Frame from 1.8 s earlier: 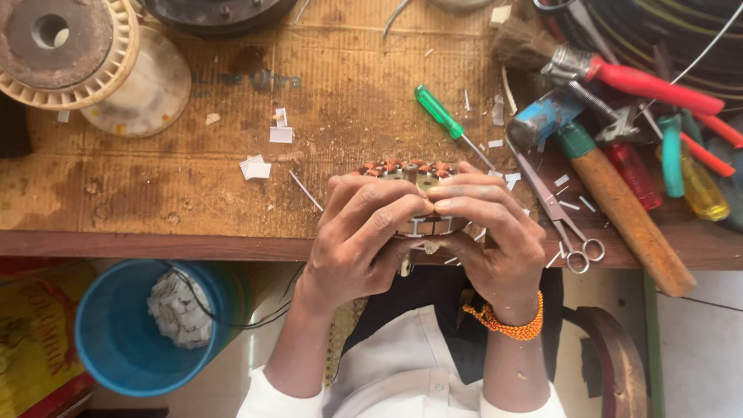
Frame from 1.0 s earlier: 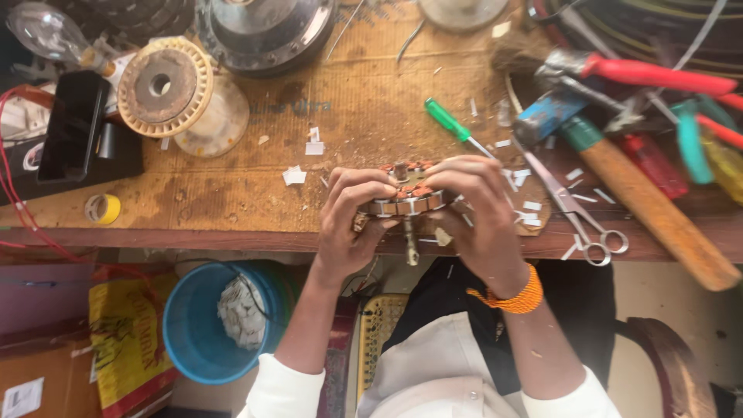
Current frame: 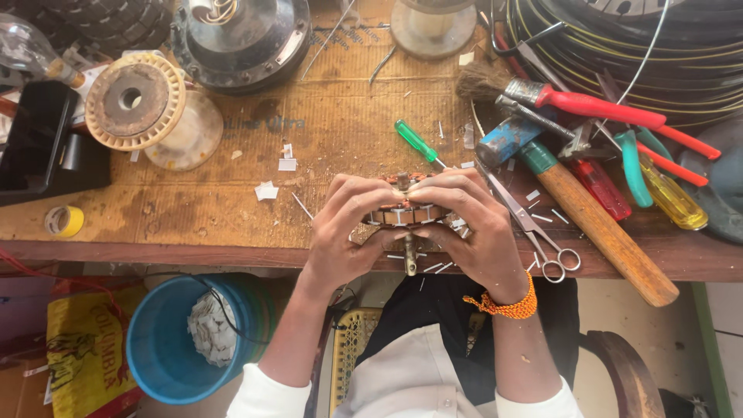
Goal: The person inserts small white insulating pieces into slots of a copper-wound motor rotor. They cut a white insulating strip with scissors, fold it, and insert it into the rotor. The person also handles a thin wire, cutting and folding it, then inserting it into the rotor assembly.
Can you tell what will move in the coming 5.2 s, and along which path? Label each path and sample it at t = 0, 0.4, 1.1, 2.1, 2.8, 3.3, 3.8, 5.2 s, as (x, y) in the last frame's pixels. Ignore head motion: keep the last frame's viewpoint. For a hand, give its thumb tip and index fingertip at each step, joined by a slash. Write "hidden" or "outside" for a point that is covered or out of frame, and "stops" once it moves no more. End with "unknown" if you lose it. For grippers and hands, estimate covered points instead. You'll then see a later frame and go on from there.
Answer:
copper-wound motor rotor: (405, 207) (410, 202) (388, 211) (375, 207) (385, 205) (388, 203) (379, 200) (370, 199)
left hand: (409, 229)/(397, 194) (412, 220)/(405, 185) (397, 244)/(365, 190) (377, 230)/(359, 195) (395, 223)/(371, 195) (386, 215)/(378, 184) (383, 221)/(368, 183) (373, 217)/(359, 194)
right hand: (413, 233)/(417, 193) (413, 222)/(423, 190) (402, 223)/(410, 177) (396, 220)/(398, 175) (403, 227)/(397, 192) (401, 221)/(395, 196) (405, 215)/(404, 181) (368, 219)/(380, 187)

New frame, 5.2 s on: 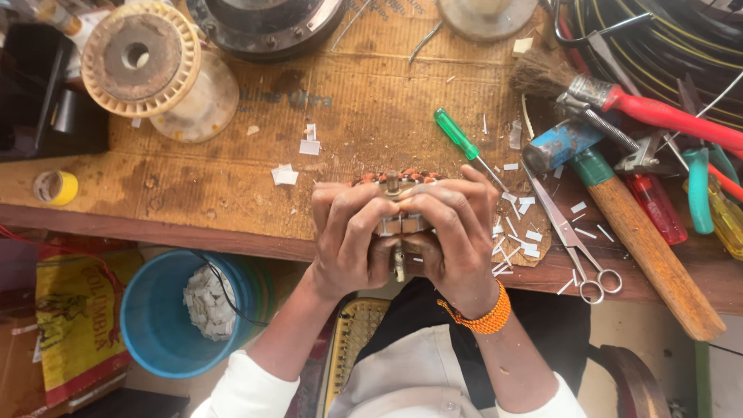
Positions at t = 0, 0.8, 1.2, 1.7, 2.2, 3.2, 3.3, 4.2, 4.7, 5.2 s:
copper-wound motor rotor: (397, 209) (415, 209) (424, 209) (448, 208) (430, 213) (425, 205) (423, 205) (428, 213) (403, 210) (405, 208)
left hand: (399, 229)/(385, 202) (416, 245)/(394, 189) (426, 220)/(422, 194) (446, 191)/(440, 180) (422, 240)/(432, 204) (419, 223)/(421, 196) (420, 222)/(421, 195) (424, 237)/(427, 197) (405, 228)/(399, 193) (404, 227)/(398, 196)
right hand: (393, 231)/(411, 197) (428, 222)/(437, 192) (435, 225)/(458, 169) (438, 223)/(461, 177) (435, 233)/(446, 201) (436, 228)/(443, 200) (436, 226)/(443, 195) (437, 239)/(459, 189) (426, 229)/(422, 192) (412, 226)/(419, 197)

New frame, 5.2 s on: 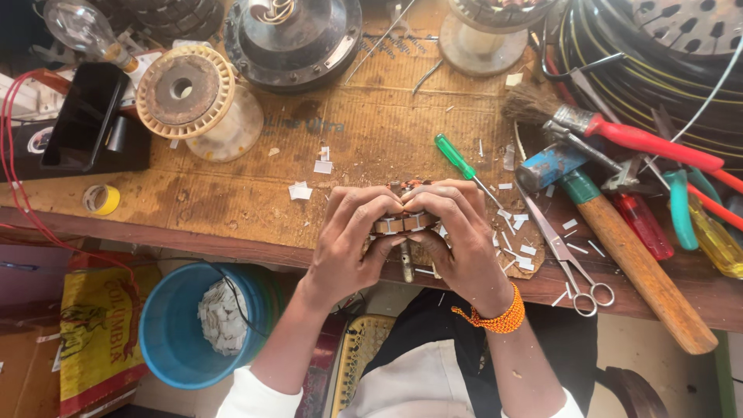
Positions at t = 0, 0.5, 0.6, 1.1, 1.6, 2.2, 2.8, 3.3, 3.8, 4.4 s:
copper-wound motor rotor: (401, 214) (404, 210) (398, 208) (406, 213) (425, 208) (403, 213) (394, 208) (394, 205) (391, 185) (455, 254)
left hand: (401, 231)/(394, 202) (402, 234)/(389, 201) (399, 230)/(387, 197) (408, 239)/(399, 199) (435, 231)/(433, 191) (406, 230)/(399, 202) (399, 243)/(382, 203) (396, 231)/(382, 196) (349, 178)/(351, 160) (426, 252)/(414, 220)
right hand: (407, 230)/(412, 203) (415, 228)/(423, 179) (423, 215)/(420, 183) (422, 234)/(419, 197) (434, 229)/(442, 190) (404, 237)/(412, 200) (410, 227)/(415, 182) (399, 225)/(403, 192) (490, 287)/(492, 247) (445, 258)/(468, 237)

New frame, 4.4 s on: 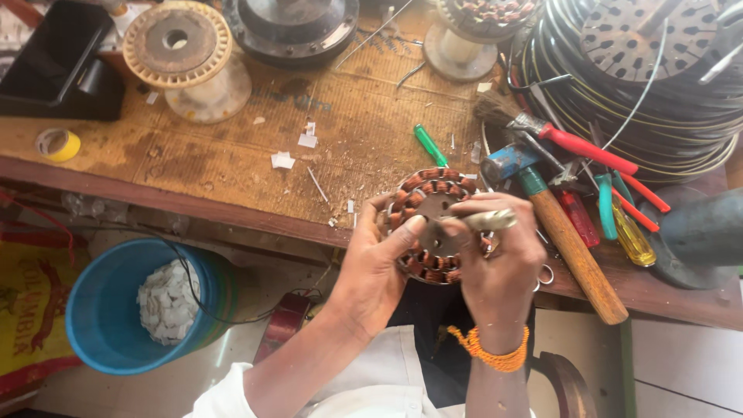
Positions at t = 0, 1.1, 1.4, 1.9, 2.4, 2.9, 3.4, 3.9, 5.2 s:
copper-wound motor rotor: (440, 225) (387, 183) (384, 190) (386, 183) stops
short thin wire: hidden hidden hidden hidden hidden hidden hidden (403, 254) (428, 282)
left hand: (415, 220)/(402, 194) (362, 231)/(357, 207) (369, 224)/(364, 196) (334, 215)/(367, 187) (354, 215)/(340, 189) (347, 205)/(347, 201) (407, 295)/(399, 275) (400, 262)/(381, 239) (425, 297)/(428, 264)
right hand: (439, 221)/(459, 207) (455, 172)/(453, 159) (489, 215)/(482, 212) (480, 222)/(476, 216) (476, 220)/(473, 216) (476, 226)/(471, 222) (395, 284)/(397, 256) (422, 289)/(424, 281) (436, 286)/(434, 284)

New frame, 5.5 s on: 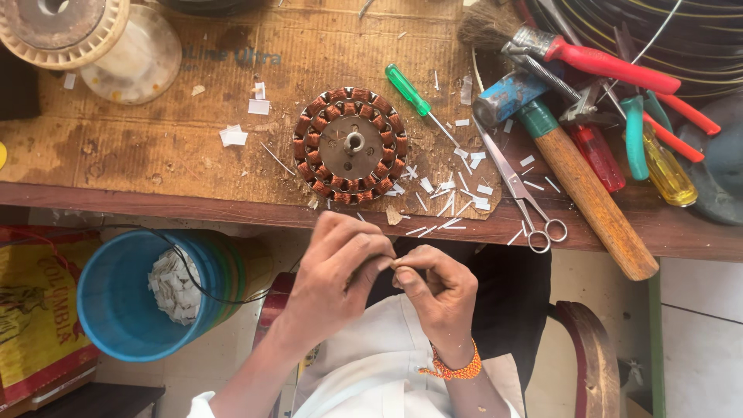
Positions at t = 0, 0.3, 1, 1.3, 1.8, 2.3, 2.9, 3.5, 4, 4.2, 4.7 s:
short thin wire: (392, 262) (412, 254) (397, 253) (405, 251) (409, 223) (413, 195) (412, 196) (412, 197) (400, 192) stops
left hand: (387, 259)/(384, 250) (355, 221)/(353, 214) (380, 251)/(373, 234) (376, 218)/(375, 196) (379, 200)/(372, 187) (384, 198)/(368, 177) (371, 198)/(371, 170) (372, 197)/(372, 170) (372, 192)/(366, 172) (370, 193)/(366, 169) (378, 196)/(369, 175)
right hand: (398, 270)/(398, 267) (415, 260)/(420, 254) (406, 264)/(415, 259) (417, 263)/(429, 259) (414, 265)/(429, 261) (421, 202)/(429, 204) (420, 203)/(426, 206) (420, 195)/(427, 195) (405, 186)/(413, 186) (405, 185)/(410, 181) (414, 188)/(416, 187)

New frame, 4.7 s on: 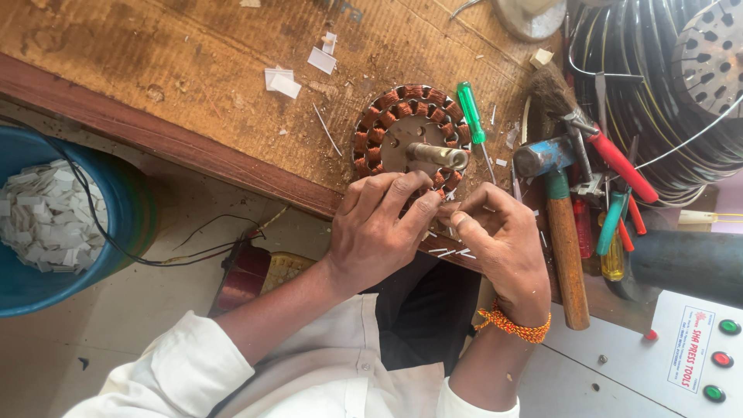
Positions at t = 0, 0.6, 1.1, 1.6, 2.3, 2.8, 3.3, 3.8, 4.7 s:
short thin wire: (441, 214) (433, 220) (431, 220) (428, 226) hidden hidden (435, 205) (438, 223) hidden
left hand: (425, 214)/(433, 193) (425, 217)/(432, 199) (418, 212)/(438, 195) (419, 216)/(437, 208) (438, 216)/(450, 207) (429, 214)/(446, 190) (430, 211)/(462, 171) (448, 214)/(462, 205) (440, 210)/(465, 182)
right hand: (459, 219)/(459, 218) (457, 222)/(458, 222) (451, 222)/(450, 224) (448, 224)/(450, 224) (442, 219)/(449, 201) (446, 217)/(447, 213) (446, 214)/(444, 215) (446, 224)/(448, 214) (499, 237)/(481, 227)

